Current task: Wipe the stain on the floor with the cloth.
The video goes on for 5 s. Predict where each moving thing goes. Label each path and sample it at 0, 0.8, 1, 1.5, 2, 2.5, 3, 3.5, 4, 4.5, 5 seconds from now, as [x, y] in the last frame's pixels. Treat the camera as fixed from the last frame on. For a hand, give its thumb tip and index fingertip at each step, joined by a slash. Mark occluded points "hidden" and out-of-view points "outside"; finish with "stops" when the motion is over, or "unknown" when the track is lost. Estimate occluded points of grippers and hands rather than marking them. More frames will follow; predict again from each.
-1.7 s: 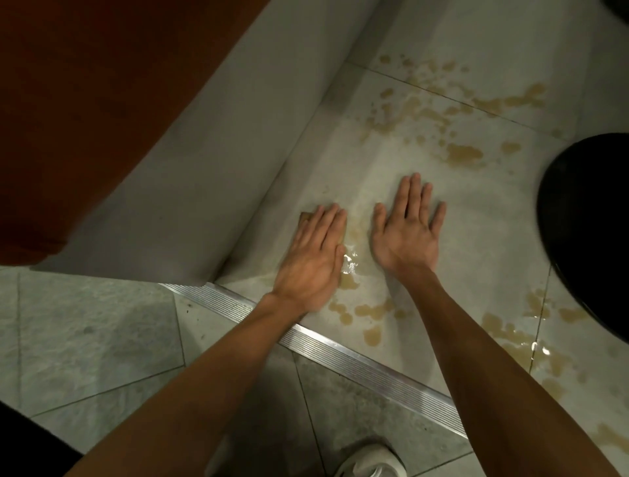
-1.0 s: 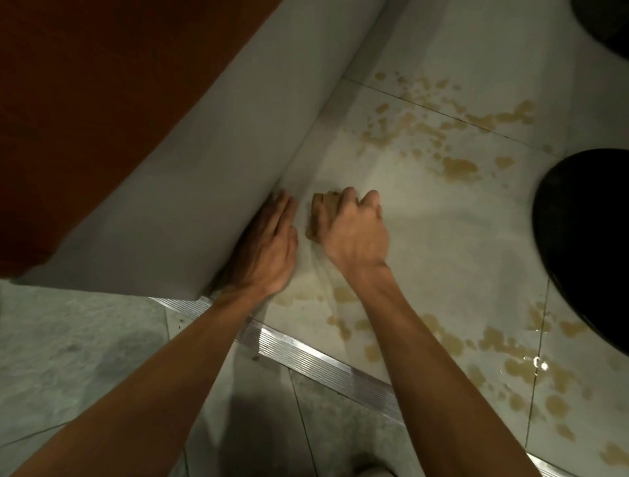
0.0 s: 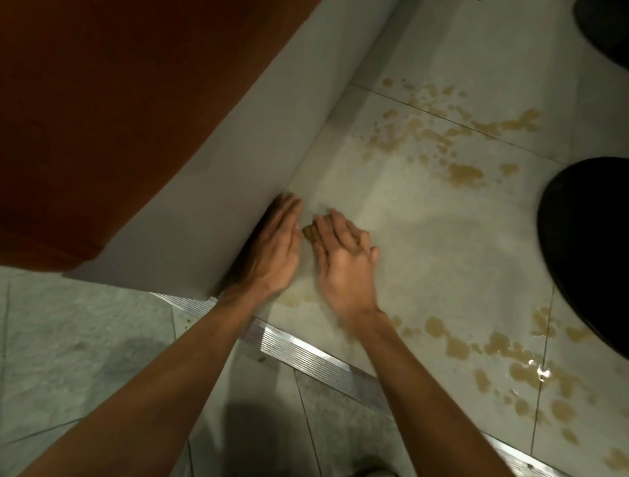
brown cloth: [318, 236] [342, 256] [334, 274] [375, 242] [412, 235] [419, 244] [443, 247] [415, 254] [407, 250] [406, 234] [420, 229]
left hand: [293, 222]/[295, 198] [302, 231]/[303, 204] [302, 234]/[302, 205] [304, 234]/[304, 205] [384, 223]/[381, 235] [368, 251]/[358, 232] [409, 251]/[418, 223] [414, 219]/[408, 215] [345, 227]/[346, 209] [339, 233]/[340, 205] [337, 233]/[340, 205]
right hand: [318, 237]/[320, 215] [343, 263]/[337, 239] [332, 289]/[328, 258] [372, 252]/[367, 227] [449, 229]/[426, 231] [479, 253]/[449, 237] [493, 218]/[460, 224] [451, 227]/[418, 234] [410, 257]/[417, 245] [404, 240]/[408, 212] [422, 246]/[428, 211]

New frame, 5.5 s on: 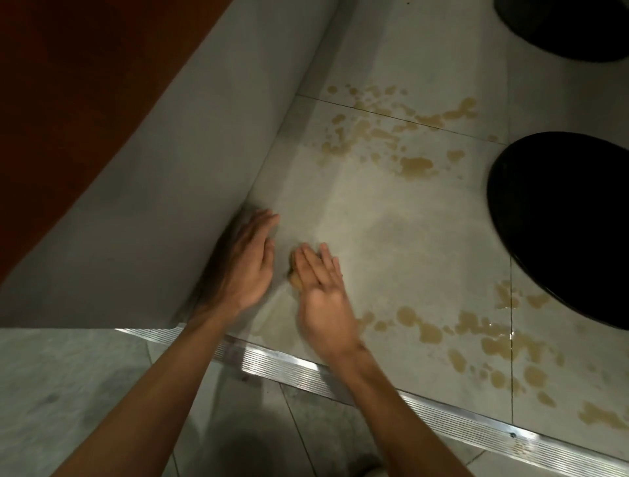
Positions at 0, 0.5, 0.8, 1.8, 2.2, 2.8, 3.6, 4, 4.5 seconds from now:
brown cloth: [304, 275] [298, 317] [323, 314] [372, 303] [376, 303] [390, 303] [413, 318] [416, 367] [416, 351]
left hand: [266, 240]/[273, 217] [284, 233]/[285, 210] [308, 244]/[312, 218] [328, 284]/[333, 251] [329, 283]/[333, 249] [353, 290]/[355, 258] [367, 294]/[361, 257] stops
right hand: [315, 283]/[306, 247] [307, 325]/[293, 284] [339, 338]/[317, 289] [378, 308]/[380, 269] [369, 301]/[367, 264] [384, 306]/[388, 265] [406, 319]/[410, 280] [410, 381]/[409, 332] [412, 363]/[411, 314]

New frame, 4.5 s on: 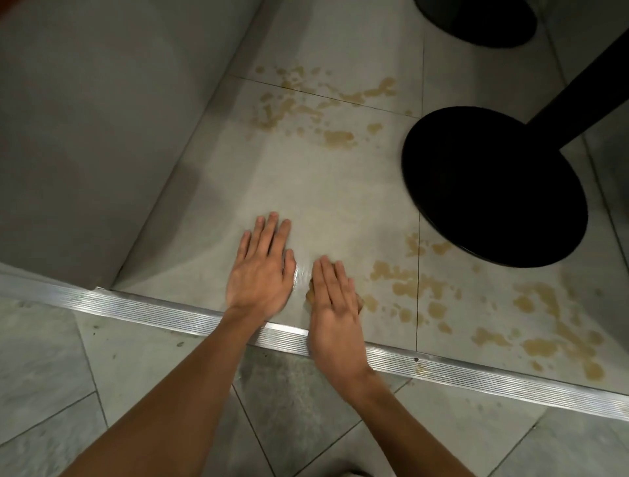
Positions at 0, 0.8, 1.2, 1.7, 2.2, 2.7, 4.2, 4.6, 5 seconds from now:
brown cloth: [332, 295] [354, 263] [363, 251] [366, 263] [302, 276] [353, 277] [433, 323] [431, 334] [466, 345]
left hand: [287, 249]/[281, 218] [321, 262]/[318, 231] [323, 262]/[319, 229] [324, 263]/[320, 231] [243, 244]/[240, 219] [296, 259]/[297, 234] [456, 343]/[450, 307] [381, 302]/[371, 266] [367, 300]/[359, 263]
right hand: [330, 307]/[326, 262] [348, 271]/[354, 234] [352, 257]/[362, 219] [356, 267]/[362, 232] [291, 283]/[296, 238] [357, 295]/[352, 244] [492, 339]/[491, 308] [408, 325]/[431, 296] [453, 364]/[468, 313]

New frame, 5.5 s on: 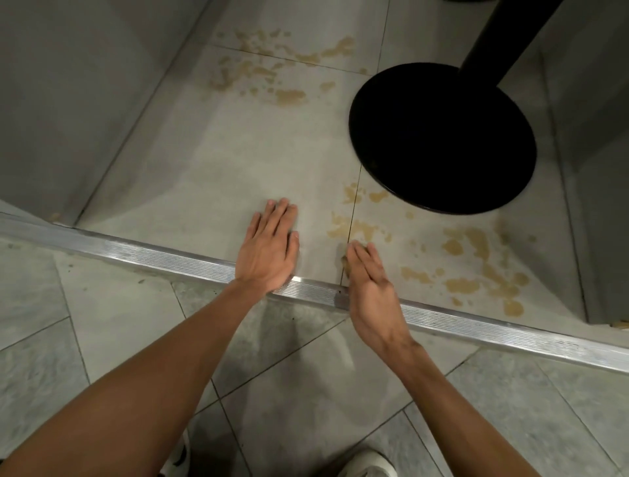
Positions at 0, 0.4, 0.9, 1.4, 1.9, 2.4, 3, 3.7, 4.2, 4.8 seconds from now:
brown cloth: [359, 266] [322, 221] [322, 204] [336, 223] [346, 215] [352, 214] [348, 169] [365, 180] [370, 187] [365, 247]
left hand: [293, 231]/[290, 204] [288, 217]/[285, 189] [287, 216]/[283, 185] [288, 216]/[285, 185] [309, 215]/[299, 183] stops
right hand: [363, 283]/[355, 241] [300, 225]/[305, 195] [313, 215]/[316, 185] [330, 235]/[322, 197] [332, 228]/[329, 196] [344, 228]/[340, 198] [348, 179]/[343, 154] [367, 195]/[360, 166] [368, 197]/[363, 171] [356, 265]/[349, 232]

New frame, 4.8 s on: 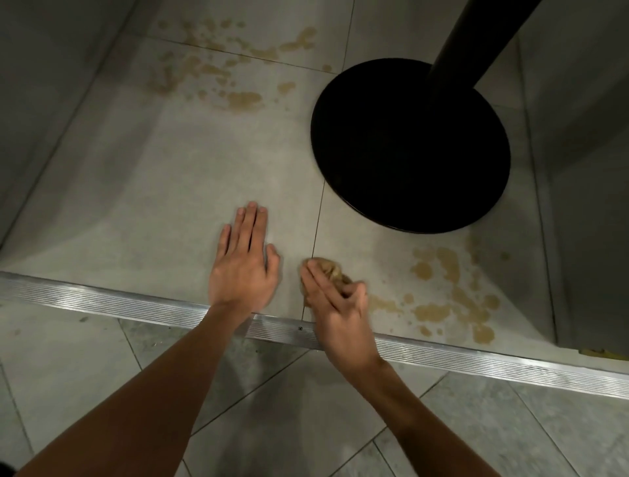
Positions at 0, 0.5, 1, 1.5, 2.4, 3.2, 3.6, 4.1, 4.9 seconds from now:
brown cloth: [327, 278] [326, 285] [327, 285] [344, 308] [395, 284] [412, 288] [427, 307] [469, 327] [518, 321]
left hand: [268, 245]/[258, 207] [268, 245]/[257, 207] [268, 245]/[258, 207] [297, 262]/[290, 228] [339, 277]/[337, 242] [338, 278]/[336, 242] [348, 282]/[347, 245] [384, 286]/[385, 248] [389, 273]/[396, 235]
right hand: [318, 297]/[308, 263] [321, 302]/[312, 262] [324, 308]/[313, 263] [341, 333]/[332, 285] [381, 301]/[391, 260] [402, 309]/[408, 263] [421, 330]/[419, 283] [458, 348]/[456, 304] [508, 331]/[528, 300]

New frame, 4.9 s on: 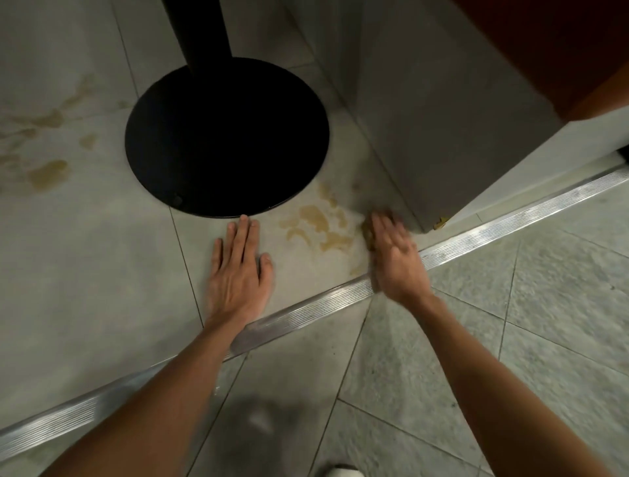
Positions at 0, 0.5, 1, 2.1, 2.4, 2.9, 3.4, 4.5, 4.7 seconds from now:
brown cloth: [381, 232] [389, 220] [381, 199] [359, 175] [342, 237] [330, 208] [323, 211] [292, 222] [299, 222]
right hand: [379, 245]/[380, 212] [378, 230]/[384, 202] [366, 213]/[377, 183] [343, 188]/[348, 157] [341, 257]/[324, 219] [331, 229]/[319, 191] [323, 230]/[308, 192] [288, 237]/[273, 209] [285, 241]/[283, 208]

